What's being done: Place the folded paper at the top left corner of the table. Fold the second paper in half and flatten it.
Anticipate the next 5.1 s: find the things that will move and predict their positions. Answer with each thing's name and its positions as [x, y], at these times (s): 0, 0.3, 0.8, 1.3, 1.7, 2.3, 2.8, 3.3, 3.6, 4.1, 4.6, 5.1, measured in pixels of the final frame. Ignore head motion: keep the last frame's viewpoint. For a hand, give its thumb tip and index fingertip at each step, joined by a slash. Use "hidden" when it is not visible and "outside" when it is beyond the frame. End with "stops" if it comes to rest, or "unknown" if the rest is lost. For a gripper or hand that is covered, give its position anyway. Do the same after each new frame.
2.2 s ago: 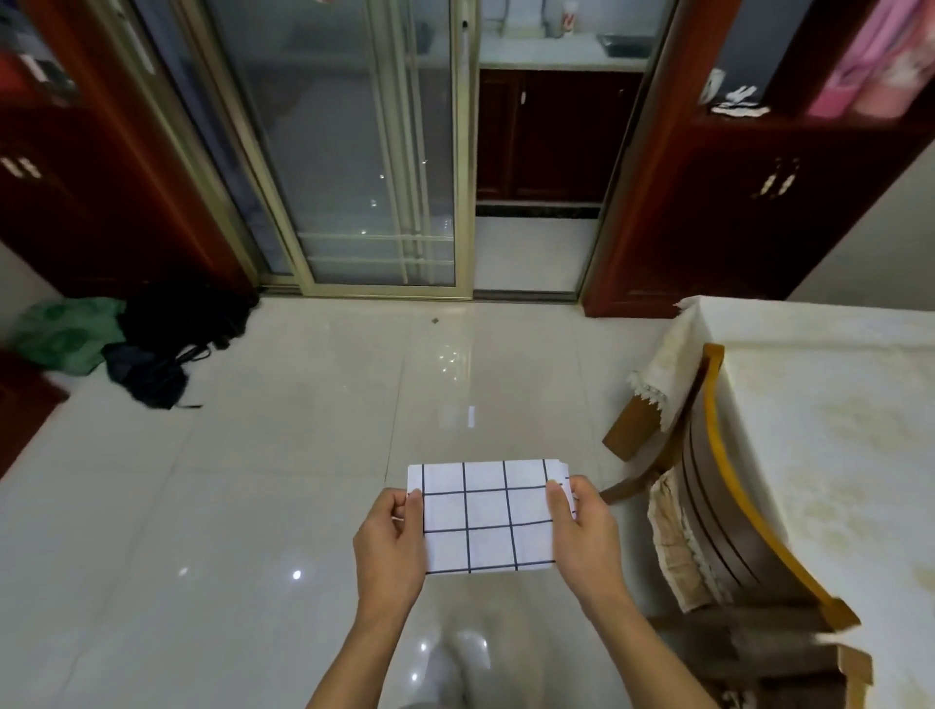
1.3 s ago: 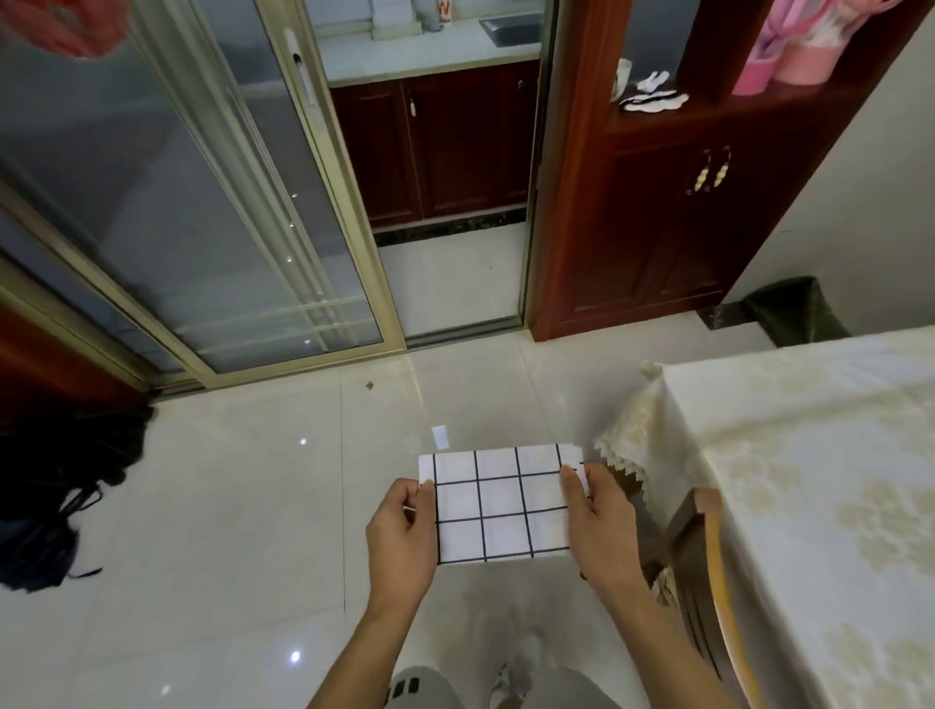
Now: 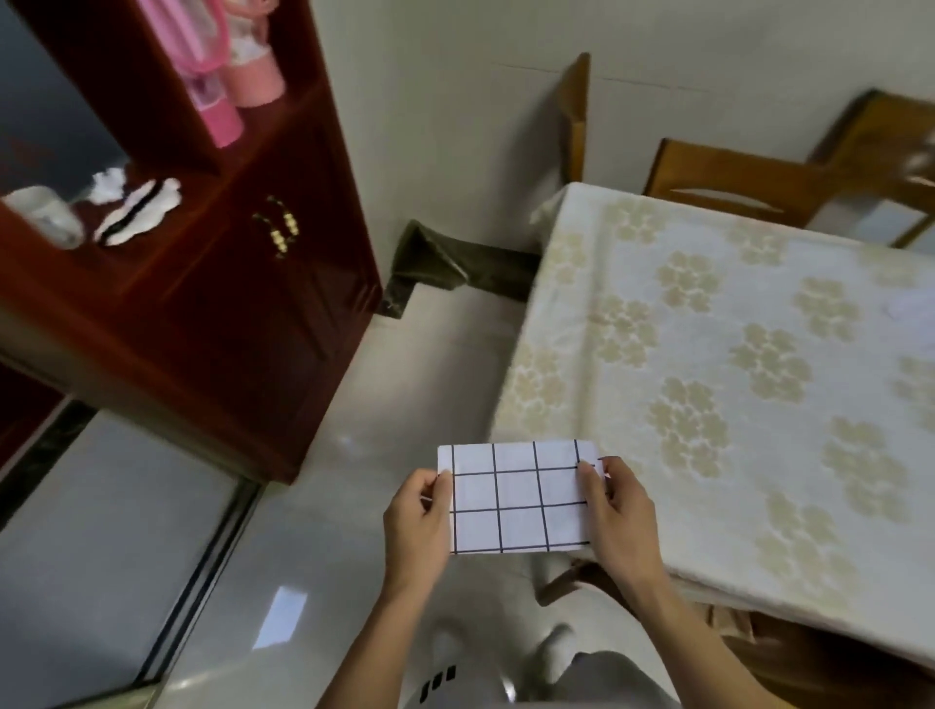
small white grid-patterned paper: [519, 497] [589, 481] [600, 453] [591, 460] [590, 459] [598, 458] stops
left hand: [443, 478]/[448, 502] [526, 451]/[521, 473] [555, 425]/[555, 432] [546, 428]/[545, 435] [546, 428]/[539, 435] [579, 370]/[570, 354] [623, 368]/[603, 311] [652, 409]/[642, 351] [741, 455]/[735, 396] outside outside outside
right hand: [586, 469]/[581, 490] [661, 465]/[657, 492] [663, 446]/[666, 467] [646, 454]/[653, 470] [649, 452]/[659, 467] [696, 387]/[701, 373] [666, 367]/[680, 317] [705, 424]/[730, 375] [831, 504]/[869, 462] outside outside outside

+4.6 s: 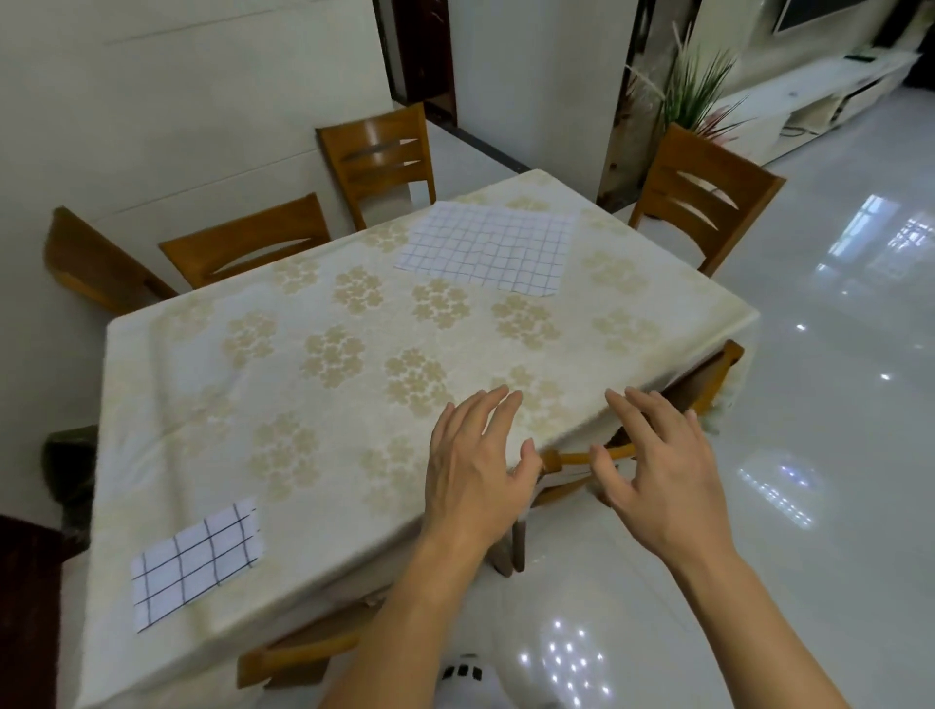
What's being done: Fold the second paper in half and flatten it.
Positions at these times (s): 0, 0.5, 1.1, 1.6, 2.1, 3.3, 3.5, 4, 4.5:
left hand: [524, 441]/[515, 394] [647, 357]/[634, 326] [716, 251]/[695, 239] [737, 229]/[712, 222] [736, 211]/[709, 205] [585, 251]/[566, 243] [575, 263]/[558, 256] [561, 266]/[540, 263] [552, 266]/[535, 269]
right hand: [599, 447]/[612, 397] [710, 363]/[715, 329] [741, 265]/[745, 242] [757, 236]/[751, 215] [753, 206]/[733, 191] [605, 222]/[587, 209] [591, 229]/[574, 223] [566, 240]/[544, 239] [564, 248]/[544, 245]

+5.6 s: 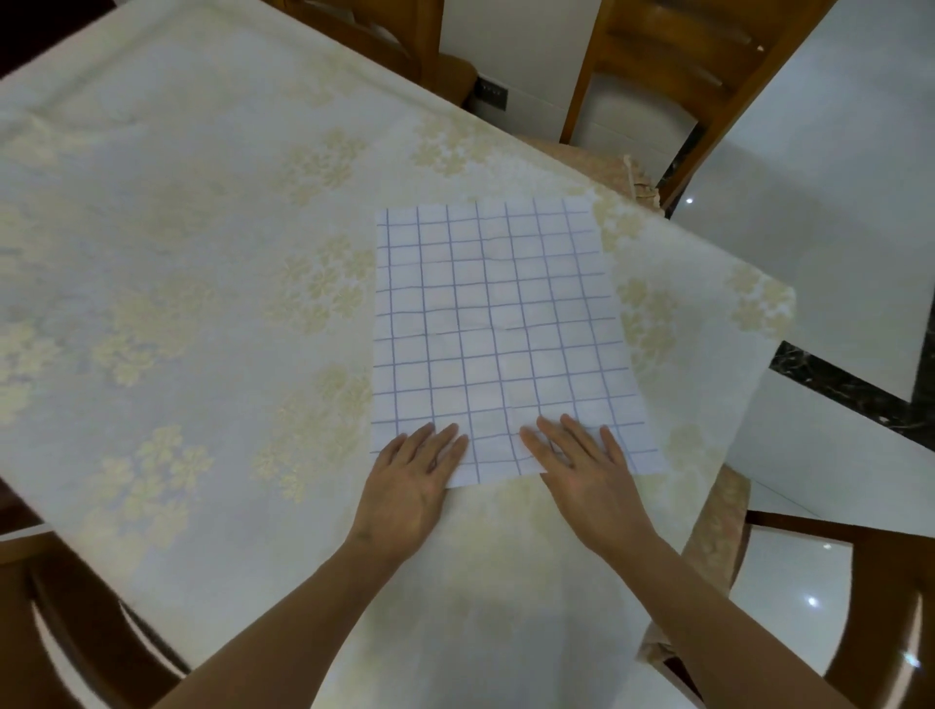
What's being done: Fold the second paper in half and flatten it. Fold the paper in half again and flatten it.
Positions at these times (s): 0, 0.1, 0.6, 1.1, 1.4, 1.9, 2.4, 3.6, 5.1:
white grid-patterned paper sheet: [503, 333] [498, 354] [465, 493] [442, 623] [433, 599] [429, 551] [422, 543] [427, 539] [425, 529]
left hand: [429, 493]/[454, 441] [424, 520]/[450, 470] outside/[422, 662] outside outside [307, 545]/[328, 509] [318, 503]/[314, 451] [378, 542]/[353, 483] [388, 617]/[353, 556]
right hand: [557, 475]/[534, 430] [559, 509]/[534, 455] [589, 682]/[560, 625] outside [577, 707]/[556, 673] [489, 480]/[493, 486] [444, 452]/[445, 418] [438, 498]/[451, 438] [492, 578]/[521, 506]

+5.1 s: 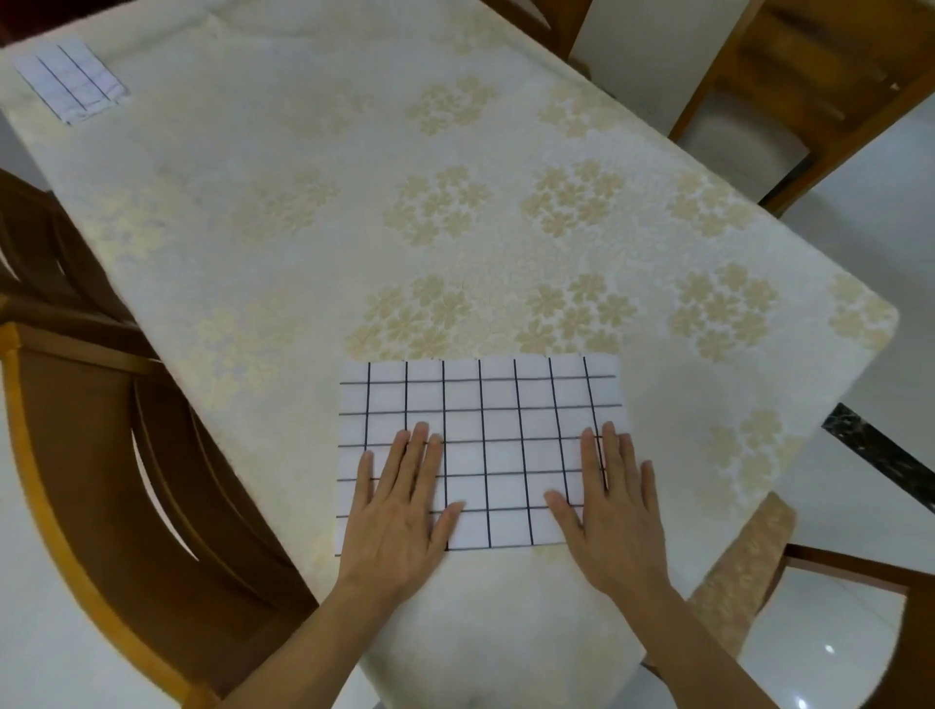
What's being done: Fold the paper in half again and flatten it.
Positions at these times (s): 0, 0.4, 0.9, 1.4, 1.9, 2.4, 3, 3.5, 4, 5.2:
white grid-patterned paper sheet: [484, 452] [478, 448] [485, 447] [503, 455] [468, 471] [459, 459] [452, 459] [453, 454] [445, 453] [334, 339]
left hand: [454, 501]/[430, 440] [442, 425]/[423, 371] [432, 410]/[409, 358] [382, 520]/[342, 489] [383, 497]/[322, 484] [356, 507]/[331, 498] [335, 497]/[306, 501] [339, 503]/[333, 506] [336, 484]/[332, 486] [192, 314]/[185, 252]
right hand: [557, 493]/[596, 437] [495, 423]/[519, 368] [496, 412]/[521, 360] [434, 417]/[405, 380] [375, 471]/[320, 443] [354, 449]/[343, 436] [358, 443]/[316, 437] [359, 450]/[326, 447] [343, 438]/[342, 432] [353, 219]/[307, 196]

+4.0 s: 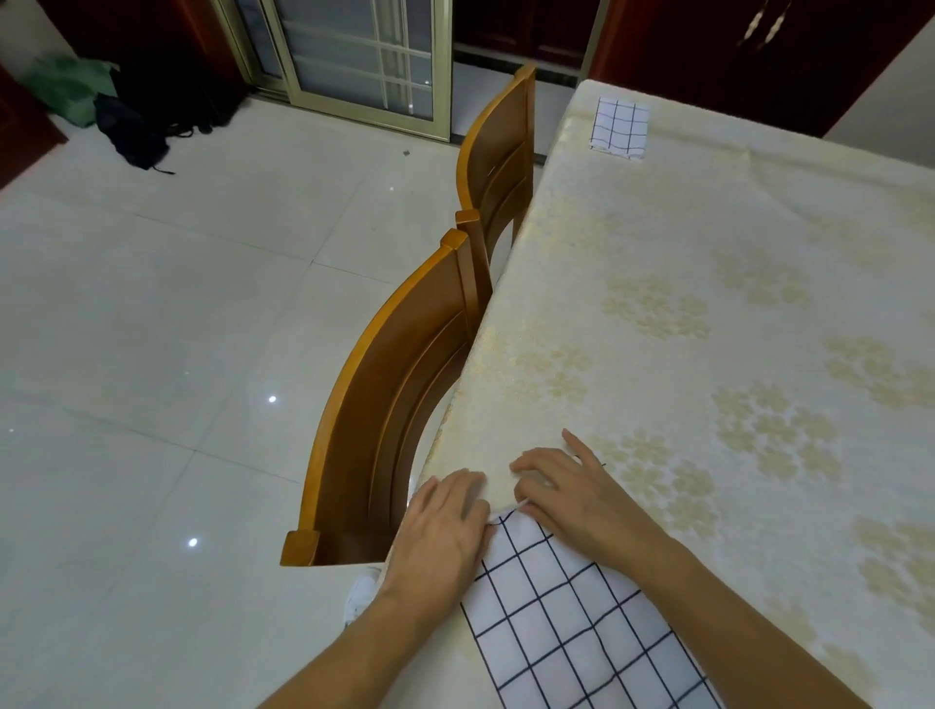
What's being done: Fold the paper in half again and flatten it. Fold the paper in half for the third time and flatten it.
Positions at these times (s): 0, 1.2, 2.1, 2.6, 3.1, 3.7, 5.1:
white grid-patterned paper sheet: [577, 621] [671, 509] outside outside outside [540, 682] [534, 677]
left hand: [489, 526]/[482, 520] [617, 394]/[665, 361] outside outside [521, 608]/[532, 580] [528, 678]/[534, 593] [524, 660]/[526, 571]
right hand: [526, 503]/[530, 499] [790, 450]/[788, 411] outside outside [621, 669]/[624, 663] [550, 671]/[599, 620] [549, 658]/[606, 611]

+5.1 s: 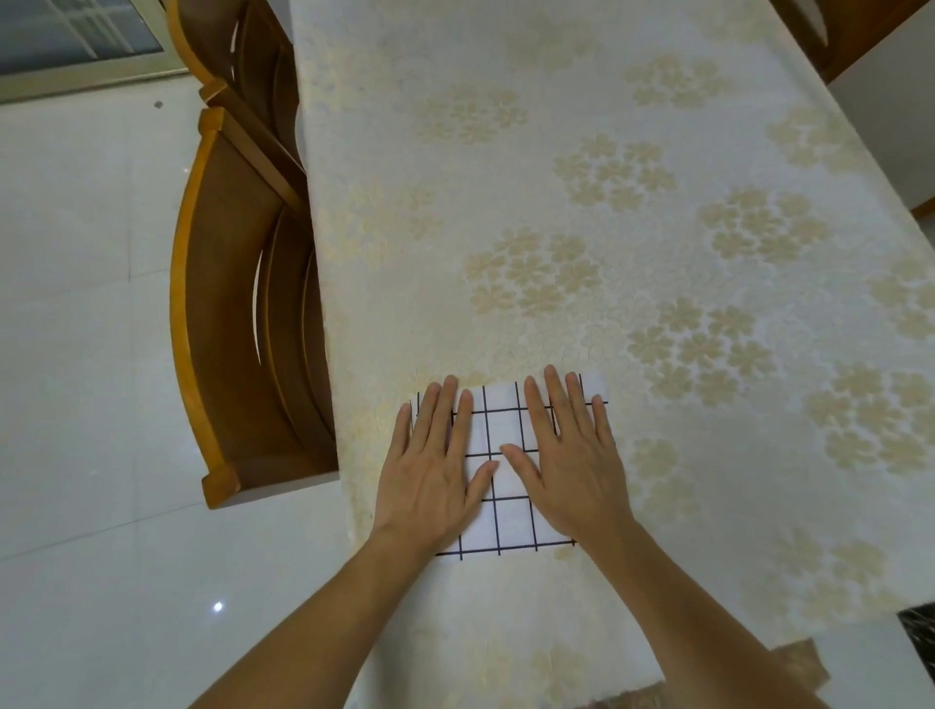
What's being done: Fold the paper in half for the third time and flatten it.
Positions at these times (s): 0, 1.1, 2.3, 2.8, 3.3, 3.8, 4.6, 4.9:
white grid-patterned paper sheet: [505, 465] [514, 467] [527, 486] [516, 483] [527, 468] [574, 466] [736, 447] [604, 527]
left hand: [491, 458]/[459, 395] [492, 507]/[452, 440] [582, 449]/[625, 432] [591, 446]/[612, 423] [601, 422]/[627, 414] [638, 403]/[649, 405] [636, 458]/[677, 461] [504, 564]/[525, 569]
right hand: [510, 445]/[538, 386] [523, 499]/[566, 436] [612, 523]/[637, 502] [606, 504]/[635, 480] [617, 480]/[621, 474] [655, 467]/[657, 454] [698, 548]/[707, 521] [573, 652]/[564, 620]

